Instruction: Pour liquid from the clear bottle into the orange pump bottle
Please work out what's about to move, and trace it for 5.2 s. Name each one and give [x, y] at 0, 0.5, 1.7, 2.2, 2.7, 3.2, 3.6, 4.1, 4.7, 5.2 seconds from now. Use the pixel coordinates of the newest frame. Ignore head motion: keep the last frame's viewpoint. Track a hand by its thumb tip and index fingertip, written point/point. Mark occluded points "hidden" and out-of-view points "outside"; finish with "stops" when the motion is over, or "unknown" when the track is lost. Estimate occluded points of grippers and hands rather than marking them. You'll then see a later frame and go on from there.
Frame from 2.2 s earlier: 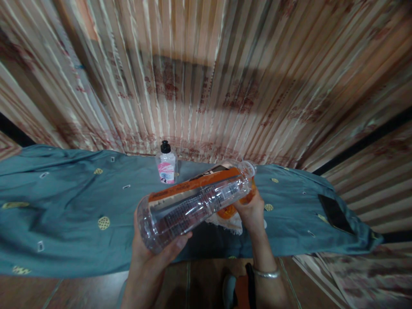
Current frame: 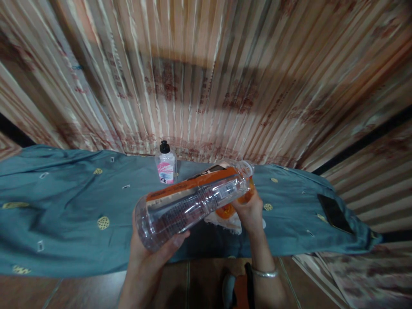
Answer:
clear plastic bottle with orange label: [192, 203] [193, 200] [197, 189] [195, 194] [196, 195] [192, 196] [193, 195] [195, 198] stops
left hand: [186, 228]/[157, 199] [183, 227]/[157, 198] [182, 212]/[159, 179] [180, 215]/[163, 190] [183, 220]/[166, 190] [182, 218]/[166, 188] [182, 217]/[164, 191] [187, 225]/[162, 193] [190, 230]/[160, 194] [191, 233]/[155, 194]

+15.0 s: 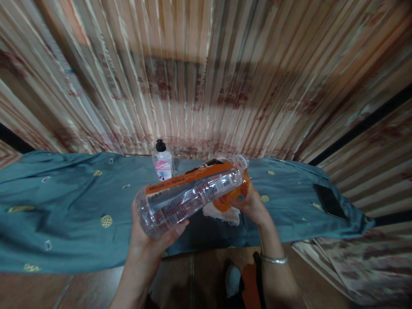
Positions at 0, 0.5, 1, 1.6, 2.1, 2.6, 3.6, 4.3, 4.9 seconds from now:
right hand: [224, 196]/[233, 177] [224, 198]/[233, 176] [230, 197]/[235, 178] [230, 199]/[238, 181] [229, 195]/[238, 180] [223, 190]/[236, 178] [223, 188]/[236, 177] stops

